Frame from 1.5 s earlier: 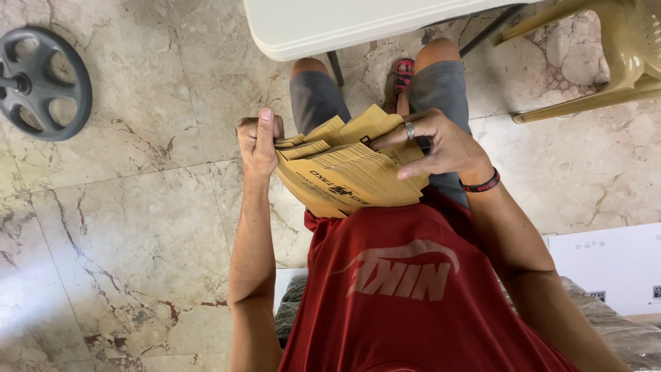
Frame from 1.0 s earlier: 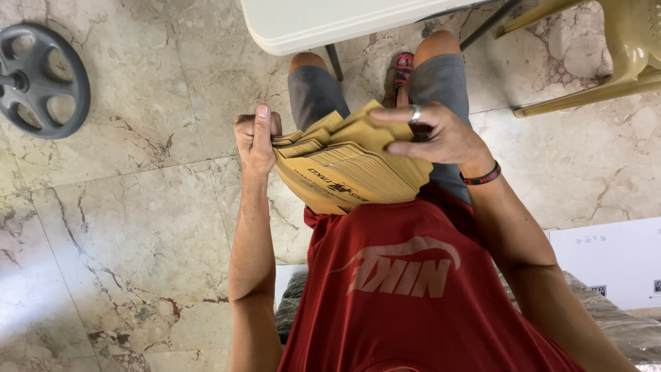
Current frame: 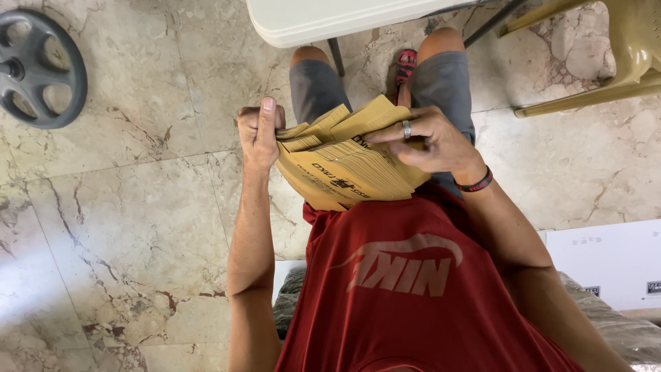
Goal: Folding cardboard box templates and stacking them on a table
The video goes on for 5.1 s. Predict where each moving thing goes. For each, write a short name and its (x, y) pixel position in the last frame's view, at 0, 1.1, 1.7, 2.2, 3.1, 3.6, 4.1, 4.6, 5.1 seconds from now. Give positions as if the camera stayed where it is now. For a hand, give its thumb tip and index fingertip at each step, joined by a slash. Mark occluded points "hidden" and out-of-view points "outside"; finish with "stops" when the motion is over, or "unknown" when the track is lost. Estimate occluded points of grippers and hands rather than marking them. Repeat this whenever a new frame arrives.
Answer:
stack of brown cardboard box templates: (349, 157) (348, 156) (343, 158) (343, 156) (365, 131) (332, 151) outside outside outside
thick stack of brown cardboard box templates: hidden hidden hidden hidden (304, 184) outside outside stops
left hand: (268, 104)/(276, 143) (267, 103)/(276, 142) (271, 106)/(265, 141) (273, 106)/(266, 140) (317, 128)/(302, 110) (289, 143)/(293, 113) outside outside outside
right hand: (380, 157)/(365, 140) (377, 178)/(365, 137) (374, 138)/(359, 132) (371, 173)/(358, 132) (359, 183)/(368, 182) outside unknown

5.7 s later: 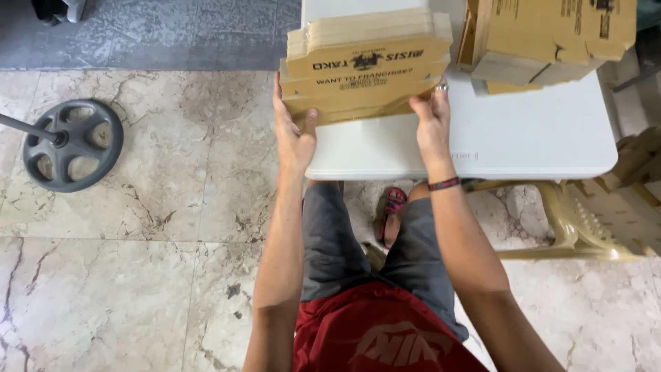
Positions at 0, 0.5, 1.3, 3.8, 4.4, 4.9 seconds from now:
stack of brown cardboard box templates: (365, 68) (349, 52) (334, 39) (335, 30) stops
thick stack of brown cardboard box templates: (556, 29) (556, 29) (556, 29) (490, 40) (420, 105) (421, 106)
left hand: (314, 111)/(275, 72) (299, 89)/(300, 73) (293, 47)/(291, 46) (413, 38)/outside (367, 119)/(350, 109) (365, 121)/(353, 108)
right hand: (415, 97)/(423, 87) (411, 72)/(414, 76) (394, 41)/(401, 44) (483, 41)/(523, 19) outside/(581, 65) outside/(611, 9)

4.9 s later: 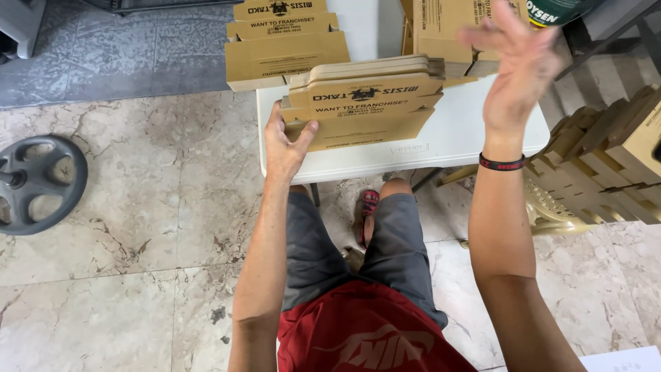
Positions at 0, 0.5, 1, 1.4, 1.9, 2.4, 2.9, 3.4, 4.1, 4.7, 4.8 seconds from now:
thick stack of brown cardboard box templates: (364, 103) (364, 102) (356, 105) (365, 117) (349, 180) (340, 273) (323, 270) (319, 287) (318, 286) (326, 282) (326, 284)
left hand: (315, 122)/(303, 111) (316, 123)/(304, 102) (315, 126)/(302, 115) (317, 132)/(298, 107) (325, 181)/(323, 185) (303, 249)/(300, 238) (289, 248)/(288, 228) (292, 219)/(295, 230) (270, 220)/(274, 240) (256, 236)/(264, 257) (254, 239)/(263, 260)
right hand: (549, 53)/(497, 2) (493, 54)/(444, 36) (342, 98)/(346, 49) (345, 119)/(383, 91) (375, 165)/(412, 179) (337, 225)/(356, 200) (316, 232)/(339, 230) (292, 258)/(324, 247) (288, 264)/(307, 245) (369, 290)/(356, 272) (368, 289)/(356, 274)

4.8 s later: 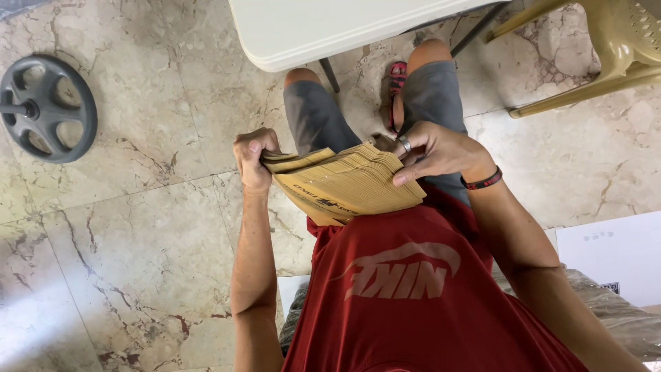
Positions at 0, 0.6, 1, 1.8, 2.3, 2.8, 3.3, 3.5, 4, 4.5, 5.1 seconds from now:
thick stack of brown cardboard box templates: (345, 183) (343, 184) (342, 176) (334, 166) (333, 157) stops
left hand: (254, 141)/(274, 163) (244, 154)/(270, 173) (243, 155)/(266, 173) (243, 139)/(259, 159) (248, 126)/(261, 149) (246, 132)/(260, 154) stops
right hand: (396, 182)/(381, 167) (392, 178)/(379, 167) (379, 150)/(363, 134) (367, 148)/(351, 121) (364, 146)/(351, 127) (364, 137)/(345, 110) (364, 155)/(349, 134) (367, 155)/(351, 135) (363, 160)/(343, 131) (361, 146)/(342, 119) (356, 161)/(339, 129)

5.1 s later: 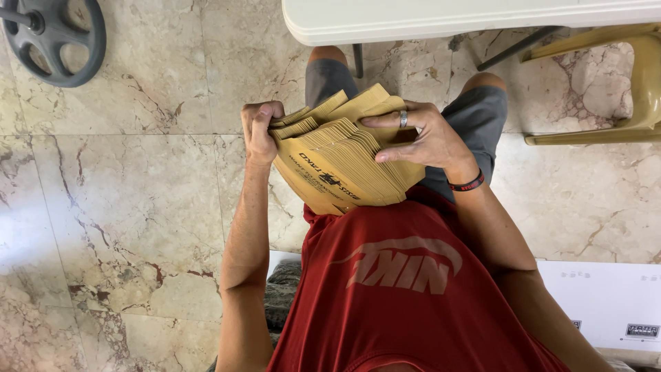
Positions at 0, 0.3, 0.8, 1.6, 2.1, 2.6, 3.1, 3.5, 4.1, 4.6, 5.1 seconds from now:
left hand: (269, 107)/(274, 131) (270, 107)/(274, 131) (271, 107)/(269, 130) (271, 108)/(271, 133) (269, 112)/(270, 135) (271, 113)/(271, 135) (270, 117)/(271, 139) (274, 115)/(272, 137) (274, 119)/(274, 141) stops
right hand: (374, 161)/(365, 125) (374, 159)/(364, 124) (378, 155)/(357, 121) (372, 163)/(359, 122) (375, 139)/(359, 118) (360, 170)/(348, 128) (362, 144)/(353, 120) (356, 177)/(344, 132) (362, 175)/(346, 134) (364, 140)/(339, 130) (353, 180)/(338, 140)

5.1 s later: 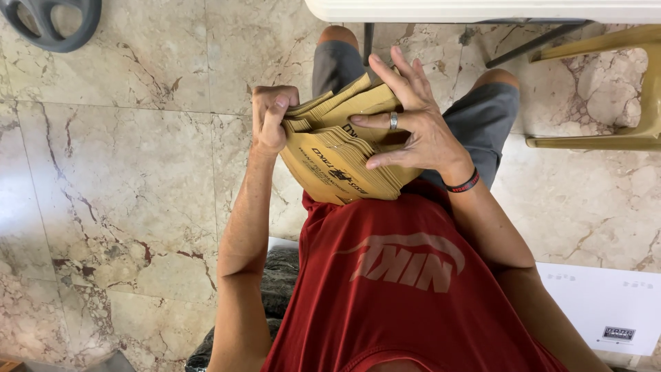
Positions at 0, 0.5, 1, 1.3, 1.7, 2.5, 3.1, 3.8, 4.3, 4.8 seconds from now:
right hand: (364, 165)/(352, 121) (371, 160)/(355, 121) (368, 144)/(368, 138) (368, 141)/(372, 140) (362, 145)/(374, 145) (367, 165)/(376, 151) (368, 160)/(377, 151) (365, 170)/(352, 129) (364, 164)/(353, 126) (366, 161)/(356, 128)

